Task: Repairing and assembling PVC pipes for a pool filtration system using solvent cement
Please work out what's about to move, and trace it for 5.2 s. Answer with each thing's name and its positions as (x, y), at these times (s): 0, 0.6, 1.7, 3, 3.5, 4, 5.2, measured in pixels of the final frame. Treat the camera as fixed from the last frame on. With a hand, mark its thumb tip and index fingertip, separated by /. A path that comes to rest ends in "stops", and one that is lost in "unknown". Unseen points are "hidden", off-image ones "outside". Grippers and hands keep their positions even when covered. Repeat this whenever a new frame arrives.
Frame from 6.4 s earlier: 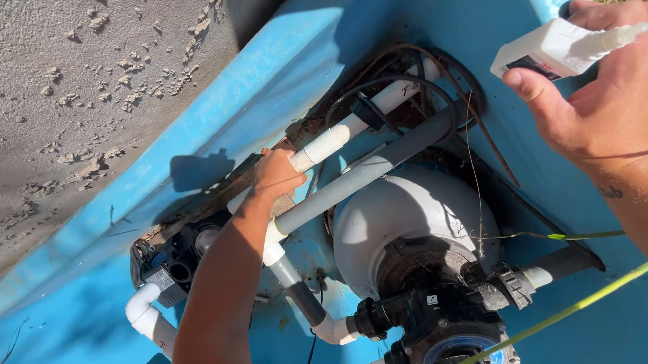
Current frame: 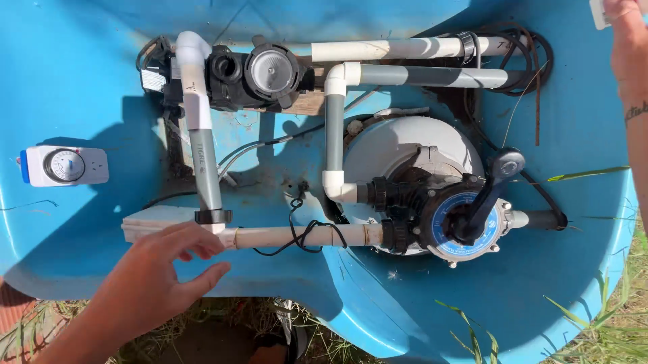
white solvent cement bottle: (600, 13) (270, 363) outside outside outside outside outside
red bottle cap: hidden (224, 345) outside outside outside outside outside
left hand: (233, 268)/(229, 251) (183, 357)/(188, 349) outside outside outside outside outside
right hand: (608, 11)/(618, 4) outside/(272, 350) outside outside outside outside outside

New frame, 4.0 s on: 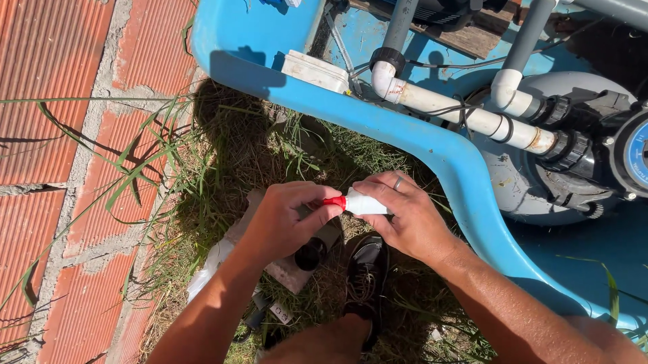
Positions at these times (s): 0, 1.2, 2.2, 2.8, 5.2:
white solvent cement bottle: (367, 203) (340, 193) hidden hidden hidden
red bottle cap: (334, 202) (307, 182) hidden hidden hidden
short white PVC pipe: outside outside outside outside (548, 6)
left hand: (337, 206)/(340, 197) (313, 183)/(313, 177) (391, 146)/(373, 106) (369, 131)/(349, 126) outside
right hand: (358, 212)/(353, 189) (336, 168)/(325, 192) outside outside (591, 37)/(602, 16)

